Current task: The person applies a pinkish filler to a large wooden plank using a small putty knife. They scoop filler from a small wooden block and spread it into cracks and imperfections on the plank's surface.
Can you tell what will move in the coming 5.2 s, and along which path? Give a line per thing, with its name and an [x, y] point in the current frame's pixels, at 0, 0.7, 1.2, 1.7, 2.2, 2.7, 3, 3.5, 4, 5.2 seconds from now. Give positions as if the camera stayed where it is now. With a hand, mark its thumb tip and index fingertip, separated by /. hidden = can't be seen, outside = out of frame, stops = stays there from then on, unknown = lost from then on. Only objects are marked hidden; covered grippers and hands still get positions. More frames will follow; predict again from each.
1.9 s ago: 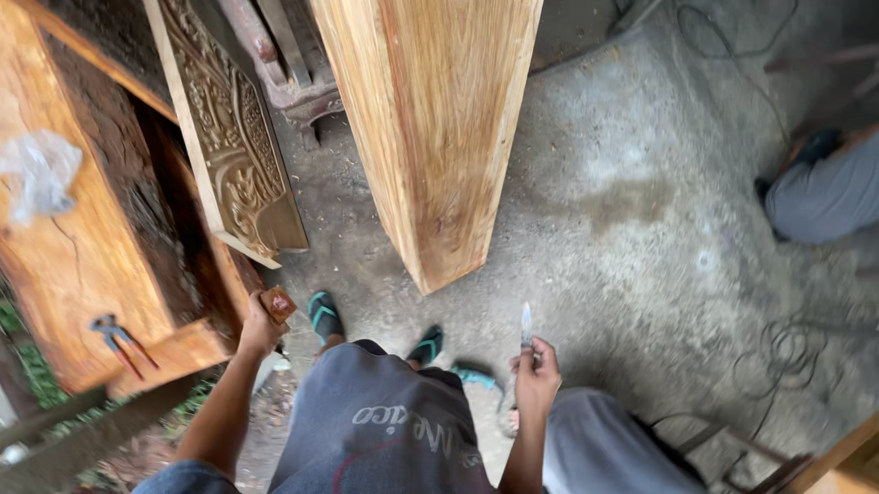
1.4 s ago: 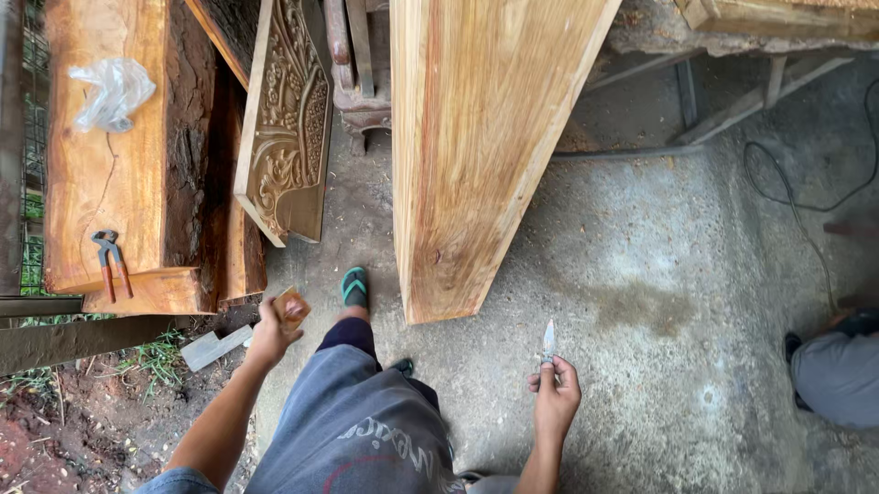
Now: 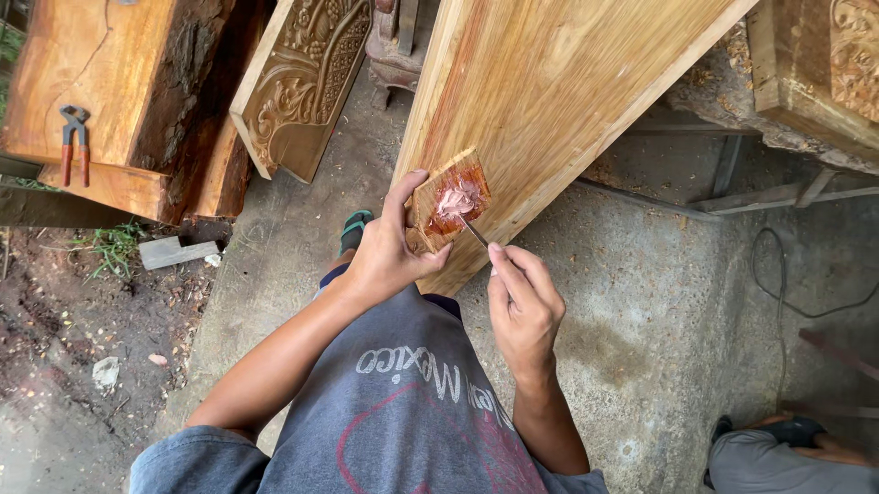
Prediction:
small wooden block with pink filler: [450, 200] [363, 126] [343, 94] [340, 83] [329, 76] stops
small metal putty knife: [479, 237] [538, 14] outside outside outside outside outside outside outside outside
left hand: [447, 250]/[415, 171] [369, 173]/[326, 99] [346, 141]/[306, 64] [342, 129]/[306, 52] [333, 123]/[296, 46] stops
right hand: [499, 270]/[495, 245] [547, 47]/[549, 13] [546, 13]/outside [561, 15]/outside [564, 16]/outside [563, 22]/outside [555, 12]/outside [555, 17]/outside [560, 31]/outside [563, 23]/outside

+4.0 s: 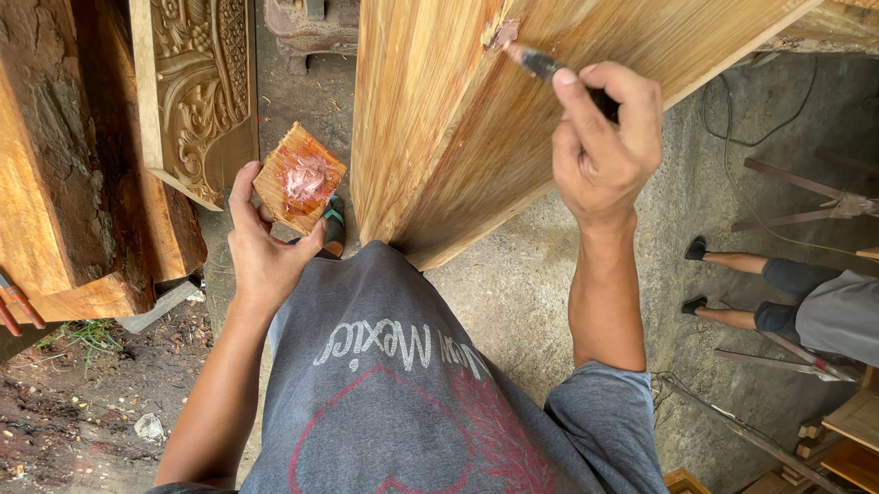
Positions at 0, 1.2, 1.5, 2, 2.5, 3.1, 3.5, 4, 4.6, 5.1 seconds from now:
small metal putty knife: [554, 73] [553, 58] [564, 60] [533, 88] [561, 56] [533, 101] [537, 79] [538, 58] [573, 9] [591, 2]
left hand: [323, 222]/[251, 162] [323, 224]/[252, 165] [322, 222]/[249, 162] [319, 220]/[248, 160] [321, 225]/[251, 167] [318, 223]/[246, 164] [315, 224]/[241, 166] [315, 228]/[243, 171] [325, 233]/[258, 173] [320, 235]/[251, 180]
right hand: [576, 102]/[557, 73] [580, 96]/[563, 61] [575, 94]/[565, 62] [555, 114]/[540, 87] [573, 96]/[568, 65] [557, 124]/[545, 93] [571, 85]/[552, 57] [574, 79]/[552, 63] [591, 53]/[591, 22] [600, 49]/[599, 9]

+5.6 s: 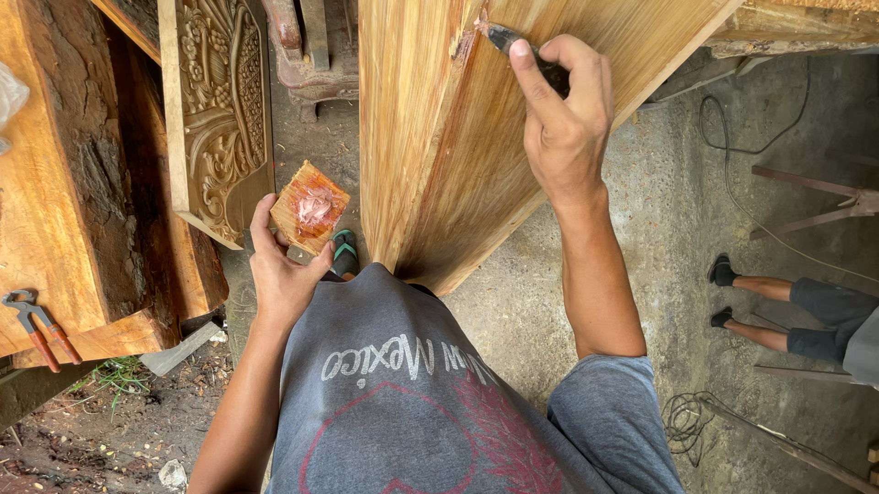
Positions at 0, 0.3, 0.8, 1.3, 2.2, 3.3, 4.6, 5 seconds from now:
small wooden block with pink filler: [310, 207] [307, 208] [292, 210] [294, 203] [289, 204] [320, 207] [371, 343] [264, 293]
small metal putty knife: [514, 45] [526, 36] [529, 38] outside [533, 13] [509, 164] [447, 352] [366, 343]
left hand: [332, 244]/[269, 194] [328, 245]/[264, 195] [316, 245]/[250, 199] [318, 238]/[251, 189] [314, 240]/[246, 192] [333, 242]/[286, 186] [358, 380]/[353, 310] [262, 324]/[244, 271]
right hand: [538, 69]/[512, 44] [546, 68]/[530, 37] [549, 73]/[531, 38] [563, 49]/[543, 6] [565, 27]/[544, 9] [519, 179]/[517, 161] [437, 358]/[435, 358] [352, 348]/[354, 352]

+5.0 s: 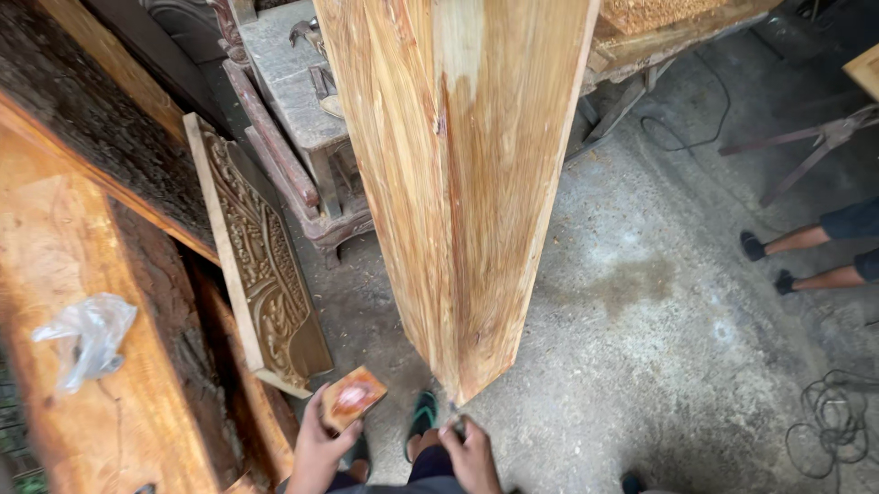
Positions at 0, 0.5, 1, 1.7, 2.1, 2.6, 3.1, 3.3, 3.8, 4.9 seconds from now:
small wooden block with pink filler: [353, 398] [362, 380] [368, 367] [365, 332] [329, 318] [318, 314] [375, 264] [411, 245] [428, 244] [407, 227]
small metal putty knife: [456, 419] hidden hidden [504, 46] [508, 47] [509, 41] [454, 237] [443, 252] [479, 262] [482, 246]
left hand: [360, 425]/[331, 386] [357, 376]/[333, 361] [372, 362]/[353, 359] [374, 342]/[346, 334] [339, 331]/[315, 320] [326, 326]/[300, 313] [396, 297]/[341, 260] [429, 276]/[377, 237] [446, 270]/[393, 236] [422, 269]/[367, 211]

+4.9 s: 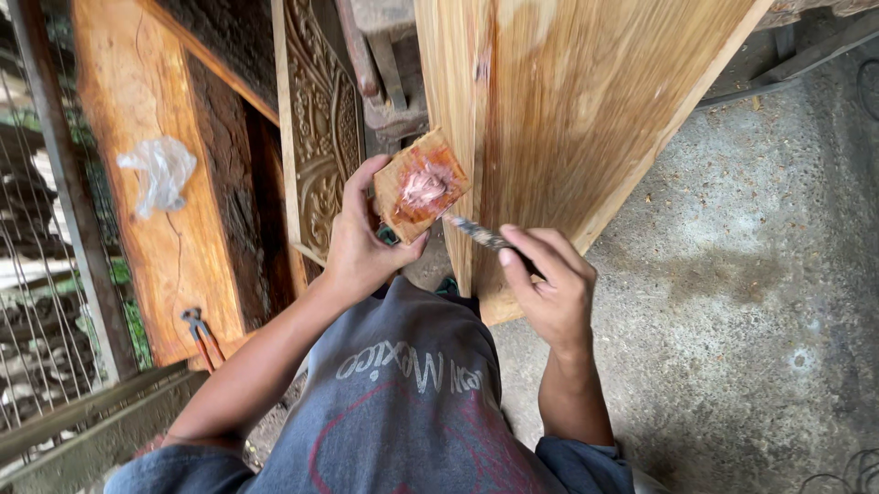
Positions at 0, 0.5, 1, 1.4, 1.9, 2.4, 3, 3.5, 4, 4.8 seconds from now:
small wooden block with pink filler: [420, 185] [326, 136] [331, 133] [333, 129] [332, 128] [326, 127] [326, 131] [326, 131] [307, 126] [300, 128]
small metal putty knife: [492, 240] [597, 3] outside outside outside outside outside outside outside outside
left hand: [425, 236]/[378, 156] [335, 181]/[291, 109] [339, 176]/[298, 103] [342, 172]/[301, 101] [340, 171]/[300, 100] [337, 171]/[294, 99] [334, 175]/[292, 102] [335, 175]/[293, 101] [319, 167]/[276, 101] [310, 168]/[270, 103]
right hand: [513, 244]/[516, 224] [614, 44]/[595, 14] outside [597, 1]/outside outside [639, 1]/outside outside outside outside [569, 14]/outside

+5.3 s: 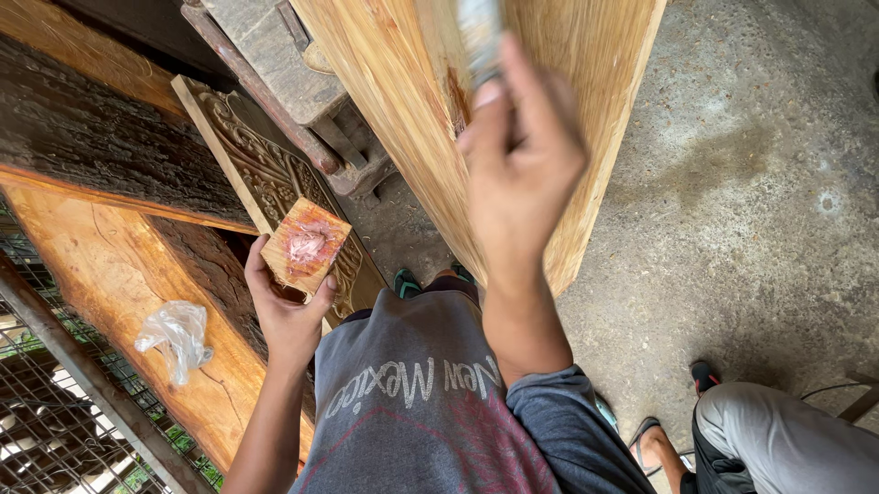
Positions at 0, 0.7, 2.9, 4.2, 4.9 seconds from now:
small wooden block with pink filler: [305, 246] [389, 307] hidden [427, 330] [465, 402]
small metal putty knife: [482, 52] [521, 231] hidden [609, 321] [507, 435]
left hand: [333, 277]/[268, 236] [394, 322]/[368, 290] [400, 322]/[360, 299] [445, 356]/[400, 320] [486, 437]/[429, 391]
right hand: [488, 81]/[499, 36] [519, 246]/[525, 232] unknown

